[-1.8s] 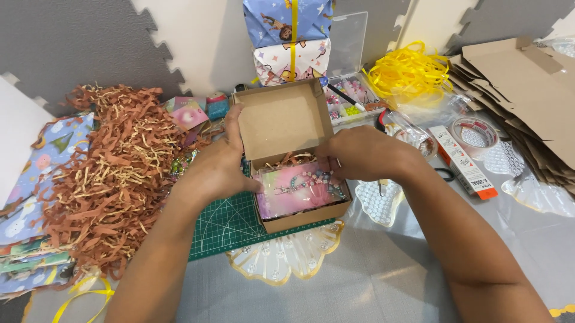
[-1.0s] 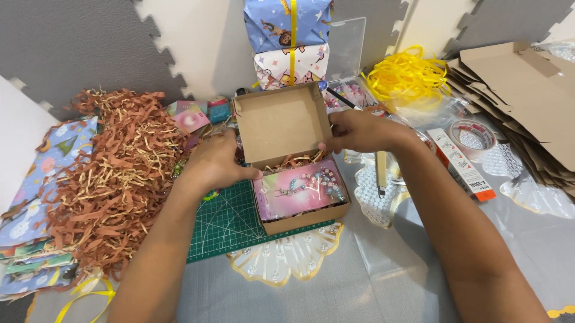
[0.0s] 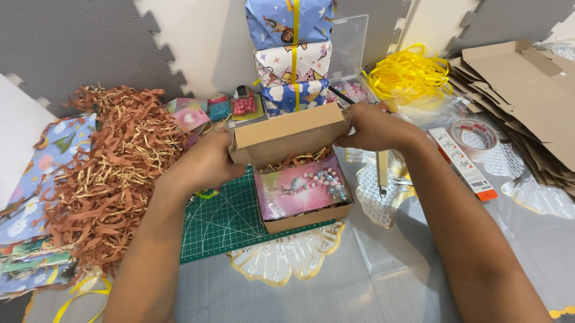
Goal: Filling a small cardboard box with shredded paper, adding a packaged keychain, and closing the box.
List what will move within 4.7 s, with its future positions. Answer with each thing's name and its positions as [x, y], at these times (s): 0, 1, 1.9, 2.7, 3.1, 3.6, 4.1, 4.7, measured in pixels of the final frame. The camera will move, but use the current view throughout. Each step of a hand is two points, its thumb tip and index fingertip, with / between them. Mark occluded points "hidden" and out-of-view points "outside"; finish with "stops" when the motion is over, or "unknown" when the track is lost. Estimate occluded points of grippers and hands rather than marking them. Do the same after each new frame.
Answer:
small brown cardboard box: [297, 175] [312, 188] [312, 187] [311, 189] [312, 190] [308, 170] [308, 184] [303, 187]
left hand: [248, 170]/[252, 157] [269, 205]/[267, 148] [282, 205]/[269, 138] [270, 218]/[272, 140] [275, 212]/[281, 140] [261, 173]/[269, 132] [274, 212]/[257, 172] [265, 215]/[254, 175]
right hand: [333, 145]/[325, 135] [335, 154]/[321, 140] [358, 192]/[315, 147] [368, 207]/[316, 149] [361, 208]/[316, 149] [342, 194]/[319, 134] [335, 209]/[327, 152] [356, 201]/[338, 165]

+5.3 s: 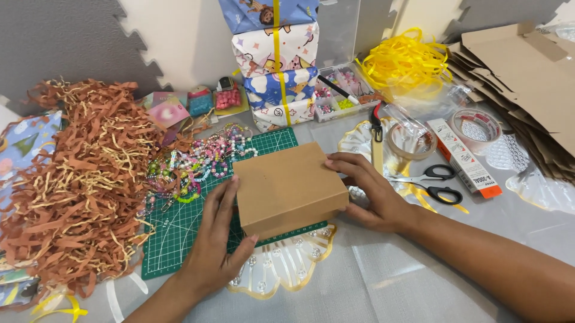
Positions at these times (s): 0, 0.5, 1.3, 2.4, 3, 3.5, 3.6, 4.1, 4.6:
small brown cardboard box: [289, 190] [290, 189] [285, 189] [291, 190] [289, 182] [268, 196] [268, 195] [275, 191] [273, 187]
left hand: [254, 233]/[236, 179] [250, 227]/[237, 178] [232, 224]/[232, 188] [253, 235]/[217, 199] [248, 226]/[247, 216] [307, 263]/[324, 234] [305, 266]/[317, 230] [305, 264]/[325, 233] [310, 260]/[320, 225]
right hand: [340, 206]/[329, 164] [344, 205]/[328, 166] [343, 205]/[332, 168] [352, 196]/[355, 196] [347, 206]/[350, 201] [327, 226]/[327, 219] [326, 225]/[328, 222] [332, 231]/[340, 228] [321, 218]/[312, 202]

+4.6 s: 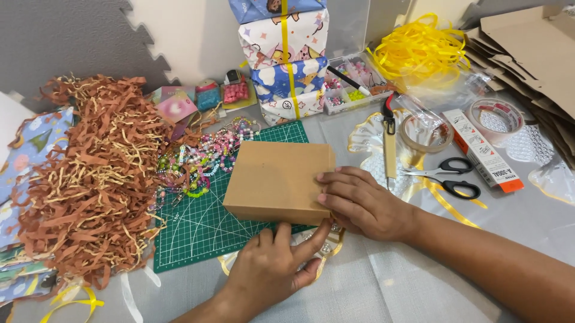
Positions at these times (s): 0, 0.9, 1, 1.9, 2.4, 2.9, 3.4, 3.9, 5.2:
small brown cardboard box: [280, 181] [286, 183] [286, 183] [288, 184] [290, 199] [293, 195] [276, 205] [277, 208] [280, 222]
left hand: [318, 256]/[328, 220] [236, 206]/[239, 186] [239, 207]/[241, 189] [265, 218]/[274, 185] [240, 204]/[236, 162] [249, 233]/[236, 165] [254, 245]/[206, 165] [248, 249]/[251, 173] [254, 285]/[249, 198]
right hand: [329, 213]/[320, 197] [329, 224]/[328, 203] [329, 221]/[328, 203] [328, 209]/[312, 173] [327, 219]/[313, 194] [330, 220]/[329, 152] [342, 253]/[334, 143] [334, 213]/[326, 165] [336, 261]/[309, 178]

